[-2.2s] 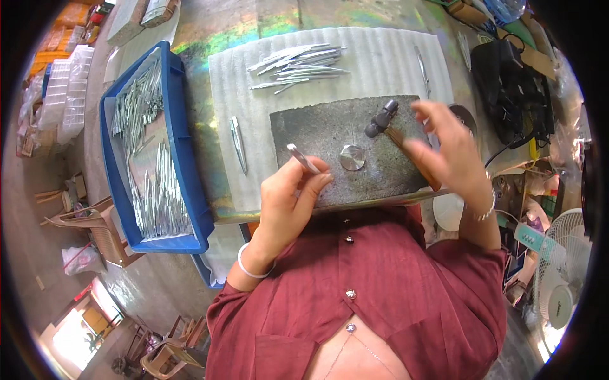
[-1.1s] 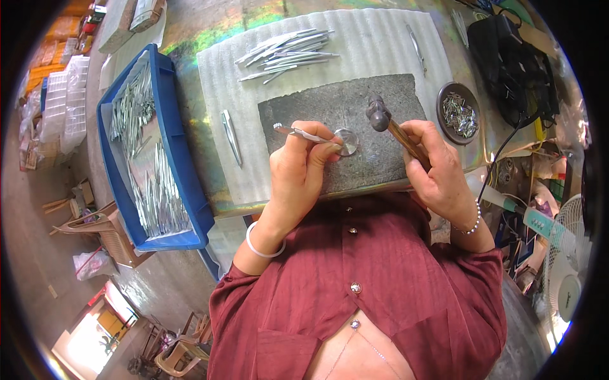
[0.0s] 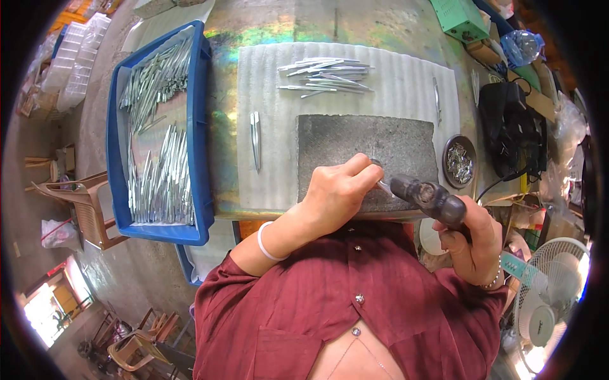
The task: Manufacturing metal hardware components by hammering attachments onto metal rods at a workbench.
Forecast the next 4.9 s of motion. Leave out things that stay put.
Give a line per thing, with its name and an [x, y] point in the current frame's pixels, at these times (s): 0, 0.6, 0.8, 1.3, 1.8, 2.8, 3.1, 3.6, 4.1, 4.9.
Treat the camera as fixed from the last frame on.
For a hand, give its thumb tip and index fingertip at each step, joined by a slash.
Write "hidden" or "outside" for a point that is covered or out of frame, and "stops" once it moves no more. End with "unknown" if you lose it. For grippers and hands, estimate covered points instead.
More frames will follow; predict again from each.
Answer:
ball-peen hammer with wooden handle: [436, 204] [443, 228] [420, 208] [420, 147] stops
slim silver metal rod: [381, 185] [383, 187] [377, 180] [326, 135] [333, 143] [392, 184] [395, 192] [394, 197] [394, 201] [378, 219]
slim silver metal rod: [438, 101] [438, 101] [438, 101] [438, 101] [439, 98] [409, 207] [399, 204] [405, 194] [404, 197] [384, 220]
left hand: [371, 182]/[374, 177] [362, 181]/[378, 178] [358, 180]/[374, 180] [338, 149]/[349, 136] [341, 150]/[353, 138] [386, 198]/[395, 183] [389, 202]/[392, 189] [387, 207]/[390, 196] [383, 216]/[386, 204] [394, 205]/[383, 200]
right hand: [442, 235]/[447, 196] [440, 238]/[445, 205] [442, 233]/[440, 204] [429, 170]/[431, 143] [440, 90]/[447, 78] [413, 201]/[409, 186] [408, 199]/[408, 186] [400, 200]/[405, 189] [398, 202]/[405, 193] [396, 170]/[401, 186]

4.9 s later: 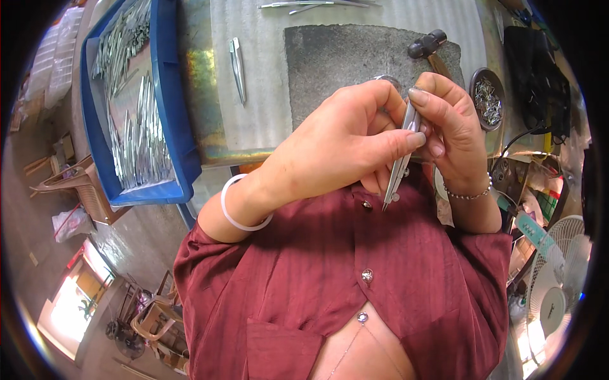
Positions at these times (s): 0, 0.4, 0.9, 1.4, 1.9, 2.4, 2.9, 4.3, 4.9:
slim silver metal rod: [400, 157] [403, 169] [415, 157] [339, 83] [390, 110] [390, 161] [391, 150] [386, 160] [384, 159]
slim silver metal rod: [405, 159] [409, 168] [417, 158] [476, 42] [464, 33] stops
left hand: [421, 139]/[405, 132] [429, 154]/[410, 145] [439, 146]/[421, 138] [339, 87]/[332, 69] [364, 105]/[359, 100] [388, 170]/[385, 157] [391, 161]/[389, 153] [391, 166]/[391, 153] [394, 169]/[371, 155]
right hand: [420, 91]/[427, 114] [427, 106]/[430, 124] [442, 101]/[443, 120] [478, 16]/[479, 21] [429, 134]/[419, 103] [396, 134]/[395, 130] [394, 127]/[389, 119] [386, 133]/[377, 131] [395, 124]/[386, 119]

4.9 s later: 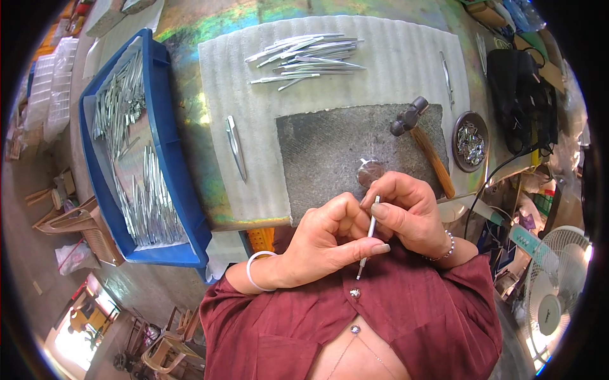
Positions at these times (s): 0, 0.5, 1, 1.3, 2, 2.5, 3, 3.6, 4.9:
ball-peen hammer with wooden handle: [423, 142] [423, 142] [423, 142] [423, 142] [423, 142] [423, 142] [423, 142] [421, 146] [465, 124]
slim silver metal rod: [368, 237] [375, 220] [372, 212] [327, 195] [221, 239] [207, 173] [230, 142] hidden [232, 151]
slim silver metal rod: hidden hidden hidden hidden hidden hidden hidden [274, 81] [297, 192]
left hand: [377, 243]/[358, 232] [374, 223]/[370, 215] [370, 216]/[368, 209] [311, 207]/[313, 196] [222, 235]/[230, 219] [218, 174]/[202, 159] [237, 142]/[225, 136] [255, 90]/[250, 80] [315, 186]/[320, 177]
right hand: [377, 210]/[369, 205] [374, 198]/[373, 189] [371, 188]/[368, 183] [363, 194]/[365, 174] outside unknown

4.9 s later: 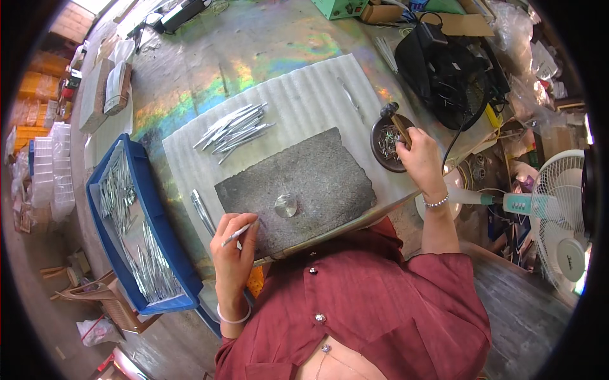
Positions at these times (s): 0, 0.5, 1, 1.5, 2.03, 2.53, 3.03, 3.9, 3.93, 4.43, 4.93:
ball-peen hammer with wooden handle: [400, 127] [418, 118] [408, 122] [412, 120] [395, 144] [346, 193] [328, 201] [325, 204] [325, 203] [309, 189] [300, 189]
slim silver metal rod: [239, 233] [230, 235] [231, 234] [232, 233] [241, 251] [297, 269] [248, 243] [249, 241] [250, 242] [236, 225] [256, 212]
small metal attachment: hidden hidden hidden hidden hidden hidden [301, 244] [289, 246] [289, 246] [271, 230] [289, 214]
right hand: [402, 142]/[408, 136] [407, 134]/[408, 136] [401, 135]/[405, 135] [403, 135]/[406, 135] [379, 171]/[381, 169] [333, 218]/[334, 214] [308, 242]/[307, 239] [298, 249]/[294, 238] [297, 249]/[294, 237] [302, 217]/[296, 194] [302, 214]/[288, 191]

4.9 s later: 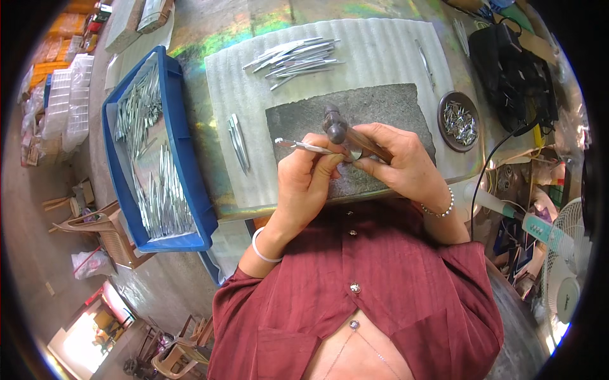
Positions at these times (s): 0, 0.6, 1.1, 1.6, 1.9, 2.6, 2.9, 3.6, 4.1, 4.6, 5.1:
ball-peen hammer with wooden handle: [356, 138] [394, 124] [393, 125] [367, 195] [362, 171] [405, 192] [502, 343] [452, 166] [389, 124] stops
slim silver metal rod: [425, 65] [425, 65] [425, 65] [425, 65] [425, 65] [425, 65] [425, 65] [425, 65] [425, 65] [425, 52] [407, 178]
slim silver metal rod: [312, 148] [317, 153] [319, 154] [334, 156] [343, 158] [365, 163] [369, 165] [298, 142] [281, 130] [285, 153] [358, 151]
left hand: [338, 156]/[339, 150] [339, 156]/[343, 151] [340, 155]/[344, 153] [352, 177]/[359, 163] [352, 169]/[354, 160] [341, 164]/[357, 156] [348, 164]/[357, 157] [338, 158]/[340, 152] [299, 137]/[314, 131] [308, 162]/[311, 140] [357, 167]/[365, 147]
right hand: [363, 163]/[355, 134] [380, 153]/[380, 137] [379, 156]/[378, 137] [364, 193]/[366, 178] [384, 193]/[385, 167] [428, 224]/[424, 179] [440, 241]/[441, 204] [452, 196]/[455, 156] [410, 141]/[405, 108] [427, 50]/[429, 41] [416, 161]/[413, 154]

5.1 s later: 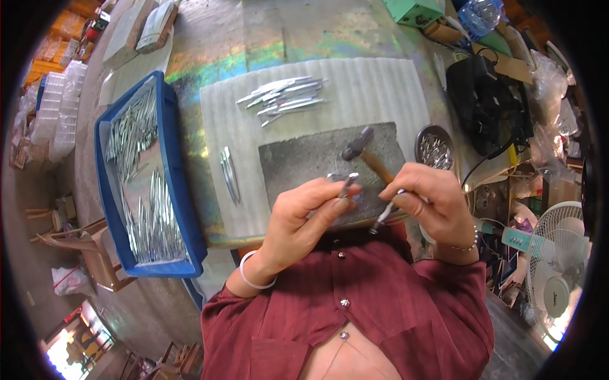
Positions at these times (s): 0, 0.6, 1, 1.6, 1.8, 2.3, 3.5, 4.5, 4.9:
slim silver metal rod: [388, 210] [357, 211] [352, 208] [365, 226] [370, 229] [379, 235] [399, 190] [404, 102] [404, 102]
slim silver metal rod: [345, 187] [350, 212] [349, 214] [363, 227] [368, 229] [376, 235] [374, 202] [385, 195] [373, 206]
left hand: [344, 202]/[351, 184] [344, 223]/[348, 212] [350, 229]/[348, 220] [375, 214]/[369, 214] [383, 215]/[373, 215] [387, 208]/[383, 222] [382, 195]/[376, 198] [363, 208]/[357, 202] [367, 226]/[361, 218]
right hand: [396, 195]/[393, 189] [353, 214]/[357, 200] [352, 215]/[356, 208] [373, 179]/[378, 191] [380, 180]/[384, 191] [391, 185]/[392, 197] [409, 147]/[404, 159] [382, 200]/[378, 189] [374, 201]/[367, 197]

